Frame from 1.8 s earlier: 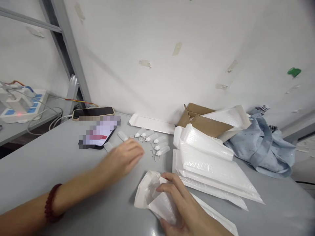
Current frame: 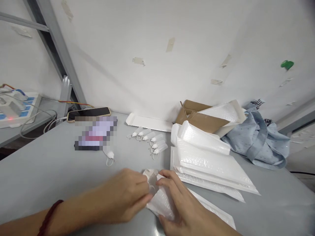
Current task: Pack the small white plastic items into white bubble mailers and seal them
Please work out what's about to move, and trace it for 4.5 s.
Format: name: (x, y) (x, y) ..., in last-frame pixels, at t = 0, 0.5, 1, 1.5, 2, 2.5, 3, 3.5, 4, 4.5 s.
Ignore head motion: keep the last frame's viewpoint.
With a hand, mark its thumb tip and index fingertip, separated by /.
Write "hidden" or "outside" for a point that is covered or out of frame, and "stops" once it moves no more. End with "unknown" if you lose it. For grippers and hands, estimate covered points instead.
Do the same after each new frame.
white bubble mailer: (185, 207) (179, 207) (179, 207) (179, 207) (173, 215) (161, 215) (156, 206) (156, 214) (164, 216) (193, 177)
small white plastic item with loop: (109, 152) (113, 157) (124, 156) (139, 185) hidden hidden hidden hidden hidden hidden
left hand: (146, 192)/(141, 200) (119, 161)/(128, 160) (123, 164)/(129, 159) (142, 191)/(146, 189) (145, 192)/(148, 199) (143, 174)/(148, 180) (153, 192)/(148, 199) (154, 196)/(163, 189) (151, 196)/(157, 193) (154, 154)/(145, 166)
right hand: (169, 219)/(154, 184) (168, 218)/(154, 184) (167, 217)/(154, 184) (164, 218)/(154, 182) (169, 181)/(169, 190) (165, 181)/(168, 191) (167, 184)/(164, 181) (165, 193)/(162, 183) (168, 191)/(159, 187) (160, 197)/(152, 200)

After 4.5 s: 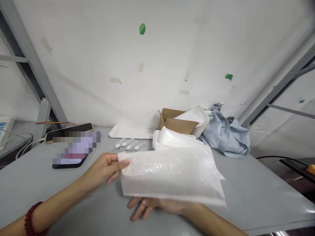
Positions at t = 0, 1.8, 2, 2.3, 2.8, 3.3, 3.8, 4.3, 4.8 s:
white bubble mailer: (170, 176) (179, 139) stops
white bubble mailer: (133, 132) (116, 168) (125, 177) (128, 195) (132, 200) (127, 193) (127, 199) (146, 203) (151, 200)
left hand: (131, 160)/(124, 172) (89, 124)/(97, 123) (104, 140)/(115, 139) (112, 144)/(121, 143) (122, 171)/(121, 175) (126, 162)/(121, 167) (117, 167)/(119, 172) (117, 184)/(114, 188) (120, 181)/(113, 185)

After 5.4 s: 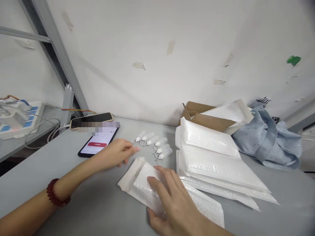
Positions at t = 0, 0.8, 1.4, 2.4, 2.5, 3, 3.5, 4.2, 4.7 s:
white bubble mailer: (172, 199) (173, 198) (174, 196) (174, 196) (174, 196) (172, 196) (180, 201) (178, 204) (179, 204)
small white plastic item with loop: (141, 136) (129, 150) hidden hidden hidden hidden hidden hidden hidden
small white plastic item with loop: (148, 136) (148, 136) (148, 136) (131, 171) (139, 170) (131, 168) hidden hidden hidden
small white plastic item with loop: (153, 140) (153, 140) (153, 140) (153, 140) (153, 140) (153, 140) (153, 140) (143, 137) (144, 170)
left hand: (139, 151)/(129, 159) (121, 144)/(116, 150) (135, 142)/(133, 144) (123, 166)/(121, 168) (135, 173)/(134, 177) (126, 166)/(122, 171) unknown
right hand: (158, 208)/(148, 180) (155, 200)/(153, 173) (155, 201)/(153, 174) (155, 202)/(152, 176) (156, 205)/(151, 177) (155, 207)/(151, 178) (156, 203)/(152, 179) (151, 210)/(150, 180) (150, 211)/(150, 180)

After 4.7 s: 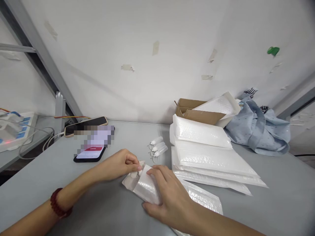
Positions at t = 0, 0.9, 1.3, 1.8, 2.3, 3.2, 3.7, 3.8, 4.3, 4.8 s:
white bubble mailer: (175, 197) (160, 201) (159, 201) (157, 201) (155, 202) (147, 198) (168, 205) (204, 192) (218, 144) (202, 153)
left hand: (143, 170)/(136, 177) (146, 168)/(130, 182) (147, 169)/(138, 179) (148, 173)/(151, 162) (146, 174)/(152, 168) (145, 166)/(149, 167) (146, 176)/(147, 178) (147, 171)/(147, 176) (181, 140)/(172, 149) (207, 101)/(207, 96)
right hand: (148, 206)/(146, 177) (161, 170)/(160, 178) (160, 168)/(160, 176) (159, 169)/(159, 176) (158, 171)/(159, 178) (155, 171)/(154, 161) (151, 174)/(146, 180) (149, 178)/(142, 202) (152, 198)/(148, 212) (152, 201)/(145, 212)

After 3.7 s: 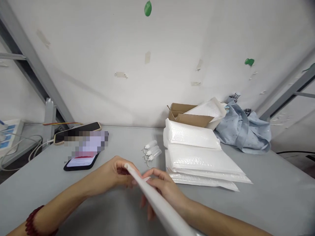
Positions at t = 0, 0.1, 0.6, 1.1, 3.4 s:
white bubble mailer: (162, 208) (196, 193) (207, 145) (194, 155) (194, 155)
white bubble mailer: (204, 109) (204, 109) (204, 109) (204, 109) (196, 96)
left hand: (139, 180)/(141, 182) (141, 175)/(140, 179) (173, 143)/(164, 152) (196, 105)/(196, 101) (193, 97)/(191, 97)
right hand: (145, 177)/(140, 184) (143, 182)/(136, 207) (146, 202)/(142, 216) (146, 206)/(138, 217) unknown

